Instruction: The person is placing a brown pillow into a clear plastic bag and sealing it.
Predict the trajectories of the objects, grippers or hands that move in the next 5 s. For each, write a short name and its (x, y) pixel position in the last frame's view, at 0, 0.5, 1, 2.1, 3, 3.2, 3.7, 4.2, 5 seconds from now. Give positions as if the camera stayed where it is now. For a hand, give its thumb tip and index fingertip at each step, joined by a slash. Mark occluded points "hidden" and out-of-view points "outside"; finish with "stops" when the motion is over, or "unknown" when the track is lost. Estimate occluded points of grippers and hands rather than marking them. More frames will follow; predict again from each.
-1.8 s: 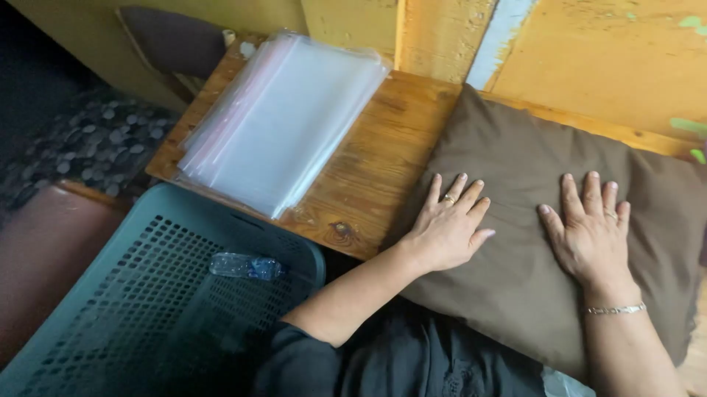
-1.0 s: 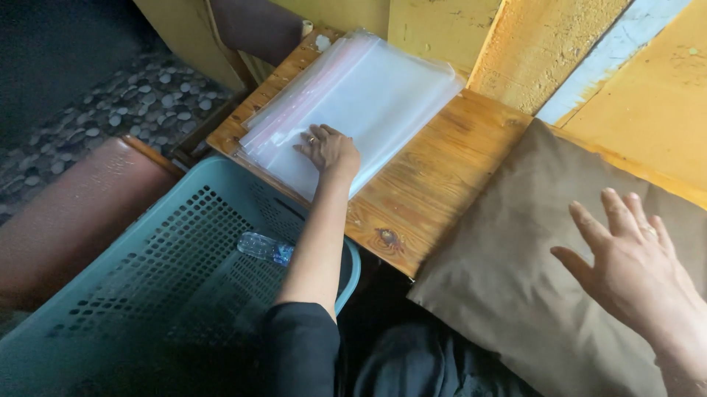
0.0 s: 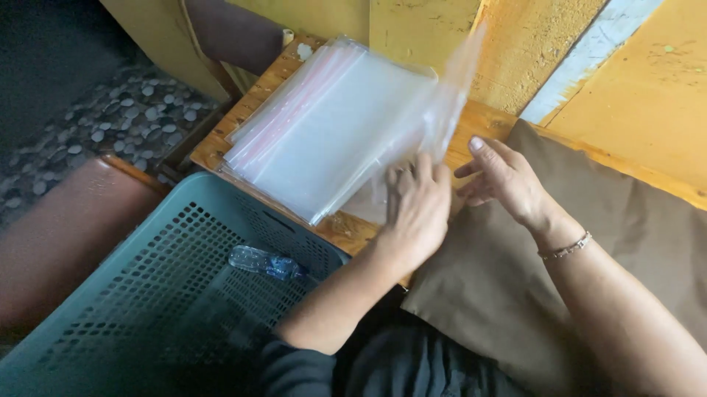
brown pillow: (563, 270) (563, 270) (563, 270) (563, 270) (563, 270) (563, 270) (567, 290) (577, 304) outside
clear plastic zip bag: (414, 138) (462, 189) (462, 191) (576, 237) (541, 234) (535, 228) (514, 219) (500, 208) (557, 189)
left hand: (435, 198)/(438, 183) (433, 166)/(436, 155) (382, 162)/(390, 154) (395, 163)/(401, 134) (537, 207)/(538, 202) (533, 208)/(538, 199) (548, 210)/(523, 196) (539, 192)/(529, 172) (556, 157)/(586, 132)
right hand: (471, 136)/(473, 140) (492, 185)/(493, 192) (507, 198)/(507, 212) outside/(686, 301) (652, 274)/(684, 316) (638, 263)/(610, 296) (599, 231)/(657, 183) (555, 380)/(593, 307) outside

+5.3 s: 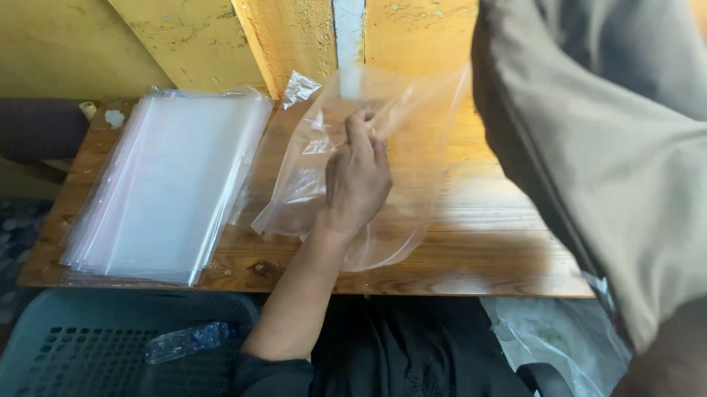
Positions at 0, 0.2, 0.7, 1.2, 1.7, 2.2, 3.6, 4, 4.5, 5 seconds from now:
brown pillow: (613, 143) (547, 228) (509, 256) (514, 244) (500, 197) (491, 182) (457, 201) (463, 188) (475, 214) (436, 164)
clear plastic zip bag: (359, 171) (332, 181) (318, 173) (332, 178) (351, 145) (352, 155) (344, 160) (398, 170) (389, 163) (405, 148)
left hand: (382, 144)/(373, 118) (384, 162)/(375, 166) (393, 136)/(383, 138) (428, 161)/(418, 164) (372, 208)/(366, 200) (400, 221)/(395, 187) (465, 158)/(451, 122) (511, 175)/(522, 136) (445, 162)/(435, 120) (525, 186)/(512, 109)
right hand: (637, 193)/(639, 169) (635, 211)/(623, 185) (558, 236)/(531, 213) (558, 194)/(541, 181) (531, 179)/(530, 145) (507, 163)/(504, 143) (454, 207)/(446, 194) (490, 201)/(514, 189) (487, 279)/(518, 187) (502, 213)/(524, 195)

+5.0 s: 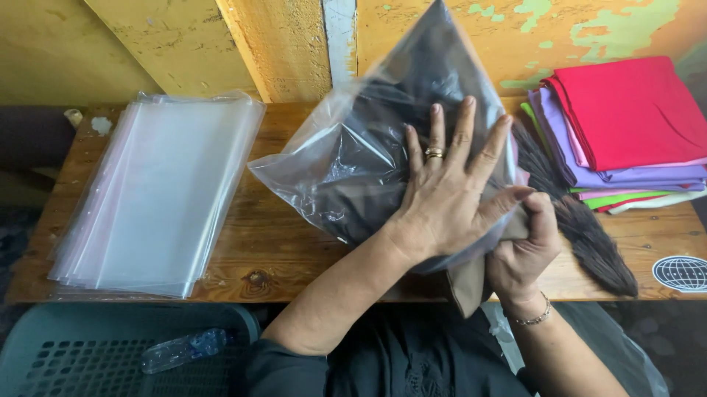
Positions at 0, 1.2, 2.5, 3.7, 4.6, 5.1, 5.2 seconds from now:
brown pillow: (431, 165) (413, 199) (399, 178) (397, 183) (381, 174) (420, 211) (420, 211)
clear plastic zip bag: (398, 154) (368, 172) (369, 170) (375, 183) (371, 174) (416, 216) (410, 216)
left hand: (521, 194)/(507, 113) (479, 179)/(452, 132) (438, 198)/(438, 145) (493, 210)/(485, 153) (492, 212)/(477, 157) (486, 206)/(476, 150) (478, 199)/(466, 150)
right hand: (499, 217)/(520, 199) (430, 243)/(433, 236) (472, 231)/(467, 210) (457, 258)/(466, 221) (423, 242)/(429, 199) (517, 272)/(512, 234) (479, 278)/(475, 239)

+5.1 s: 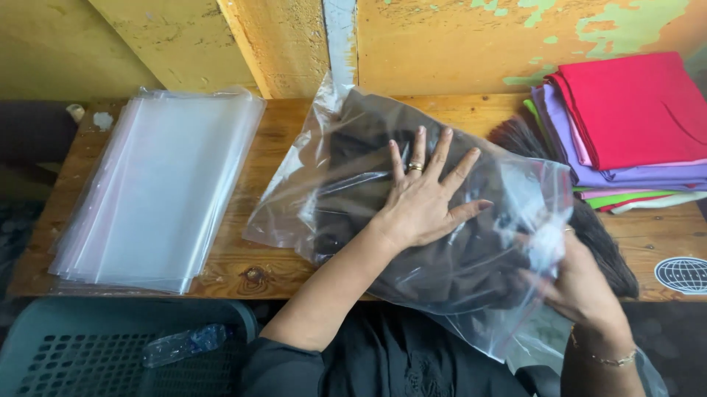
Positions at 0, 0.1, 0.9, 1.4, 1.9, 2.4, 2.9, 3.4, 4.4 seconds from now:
brown pillow: (420, 210) (420, 209) (404, 206) (410, 201) (403, 195) (414, 203) (384, 184) (397, 197) (386, 194)
clear plastic zip bag: (414, 215) (408, 215) (405, 211) (399, 202) (403, 206) (408, 209) (396, 200) stops
left hand: (485, 205)/(476, 148) (478, 198)/(466, 148) (446, 192)/(427, 150) (469, 183)/(455, 133) (465, 193)/(448, 144) (458, 189)/(441, 144) (489, 225)/(463, 164) (411, 193)/(380, 145) (369, 195)/(337, 168)
right hand: (516, 272)/(512, 234) (478, 277)/(474, 239) (509, 259)/(498, 228) (422, 294)/(424, 236) (415, 301)/(406, 248) (428, 271)/(424, 237) (406, 273)/(398, 235) (428, 247)/(424, 201) (413, 293)/(411, 238)

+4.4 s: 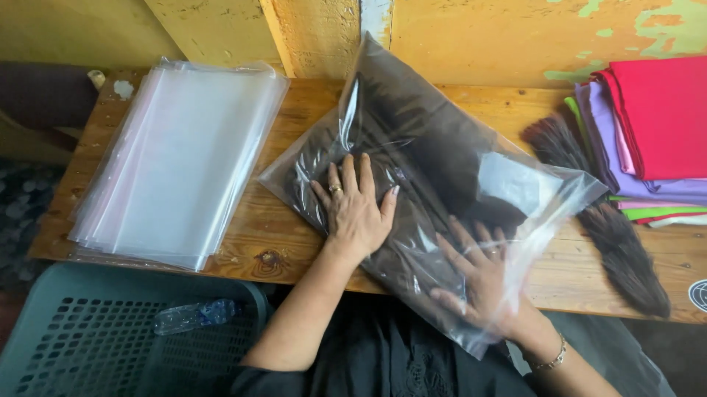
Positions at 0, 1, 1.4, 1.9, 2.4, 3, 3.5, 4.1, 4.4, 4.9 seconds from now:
brown pillow: (414, 187) (416, 196) (448, 236) (434, 218) (436, 212) (423, 216) (409, 184) (409, 184) (409, 184) (394, 191)
clear plastic zip bag: (425, 196) (428, 203) (455, 237) (437, 220) (441, 214) (434, 216) (412, 185) (412, 185) (412, 185) (394, 191)
left hand: (395, 187)/(363, 155) (404, 201)/(371, 176) (439, 195)/(398, 173) (473, 178)/(459, 134) (454, 169)/(438, 139) (462, 180)/(434, 141) (442, 176)/(421, 123) (442, 179)/(422, 141) (438, 180)/(423, 151) (370, 151)/(341, 105)
right hand: (433, 291)/(435, 236) (453, 271)/(460, 253) (523, 272)/(514, 244) (476, 206)/(484, 175) (458, 203)/(453, 171) (506, 192)/(513, 159) (570, 183)/(580, 142) (429, 223)/(447, 179) (432, 231)/(448, 185) (481, 226)/(498, 184)

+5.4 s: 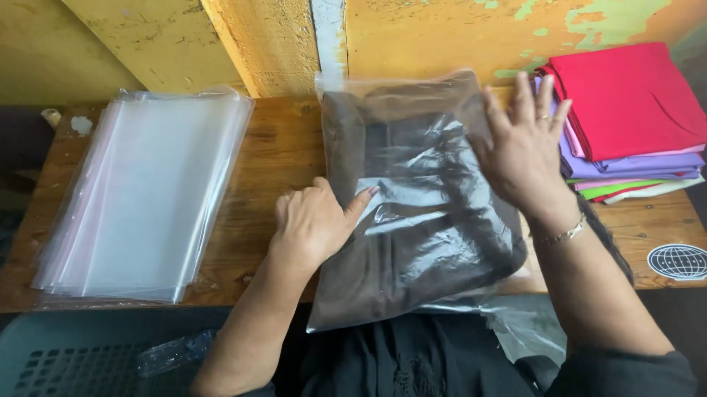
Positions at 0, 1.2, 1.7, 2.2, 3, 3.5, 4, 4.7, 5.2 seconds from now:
brown pillow: (418, 204) (413, 233) (410, 231) (412, 223) (416, 231) (417, 231) (409, 226) (409, 226) (404, 234)
clear plastic zip bag: (414, 201) (413, 230) (410, 225) (412, 217) (416, 225) (417, 226) (409, 221) (409, 221) (404, 231)
left hand: (373, 191)/(323, 202) (373, 194)/(347, 174) (457, 169)/(425, 131) (456, 176)/(426, 135) (439, 170)/(416, 132) (431, 164)/(408, 131) (420, 162)/(399, 128) (406, 159)/(389, 124) (346, 165)/(328, 145)
right hand: (468, 136)/(486, 88) (459, 214)/(458, 171) (446, 101)/(451, 73) (436, 114)/(444, 107) (431, 146)/(440, 152) (428, 130)/(456, 145) (411, 186)/(425, 146) (439, 191)/(460, 143) (481, 247)/(477, 199)

